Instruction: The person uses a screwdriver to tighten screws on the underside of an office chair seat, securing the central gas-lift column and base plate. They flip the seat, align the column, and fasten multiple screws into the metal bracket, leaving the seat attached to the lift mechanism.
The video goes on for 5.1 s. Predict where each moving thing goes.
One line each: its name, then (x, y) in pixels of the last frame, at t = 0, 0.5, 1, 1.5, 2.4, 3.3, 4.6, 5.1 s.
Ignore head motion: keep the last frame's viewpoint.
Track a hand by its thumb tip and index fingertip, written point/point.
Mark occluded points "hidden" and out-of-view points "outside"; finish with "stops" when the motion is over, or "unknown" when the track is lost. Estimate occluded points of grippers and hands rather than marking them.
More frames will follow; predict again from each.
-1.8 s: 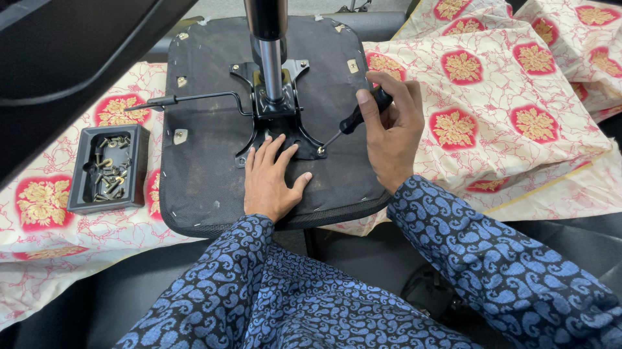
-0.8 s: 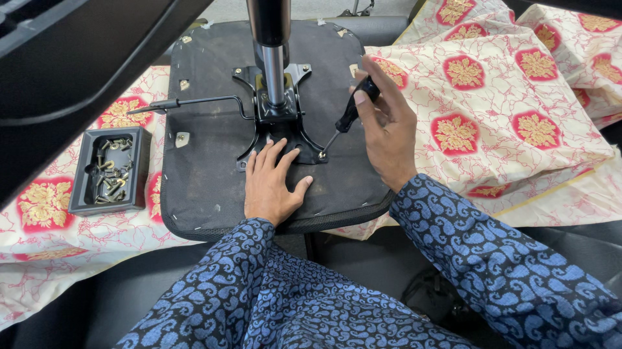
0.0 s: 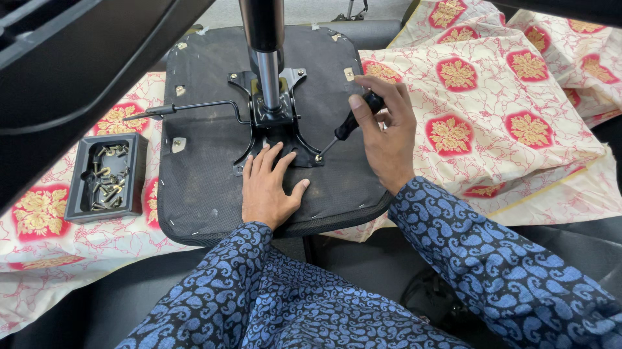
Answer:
right hand: (355, 101)/(359, 80) (349, 99)/(351, 77) (351, 100)/(354, 71) (360, 97)/(362, 65) (371, 98)/(369, 68) (360, 93)/(356, 74) (368, 95)/(365, 62) (360, 93)/(361, 65)

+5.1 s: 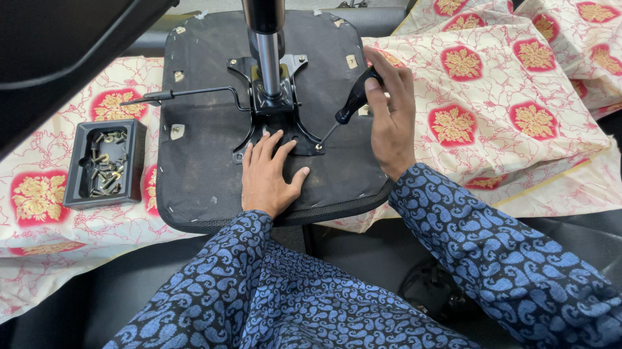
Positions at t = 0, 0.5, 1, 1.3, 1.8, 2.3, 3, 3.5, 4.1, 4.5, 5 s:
right hand: (367, 80)/(369, 51) (359, 83)/(360, 59) (352, 85)/(357, 64) (371, 87)/(376, 42) (363, 84)/(363, 53) (371, 78)/(369, 46) (358, 84)/(364, 50) (353, 85)/(363, 48) (354, 82)/(357, 55) (366, 78)/(374, 41) (367, 80)/(371, 43)

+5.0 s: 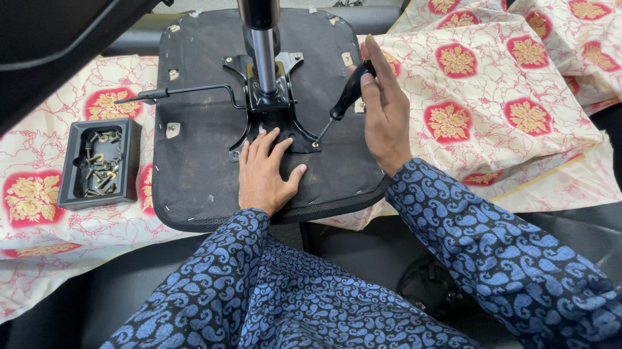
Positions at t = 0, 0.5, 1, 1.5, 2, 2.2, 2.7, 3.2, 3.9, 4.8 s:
black-handled screwdriver: (342, 105) (340, 104) (341, 105) (339, 103) (336, 103) (339, 105) (401, 87) (408, 126) (400, 133) (400, 133)
right hand: (364, 77)/(368, 41) (364, 74)/(361, 43) (358, 76)/(353, 48) (344, 76)/(347, 50) (336, 85)/(343, 52) (343, 85)/(350, 55) (435, 97)/(431, 95) (410, 152)/(415, 150) (303, 160)/(309, 136) (310, 159)/(313, 137)

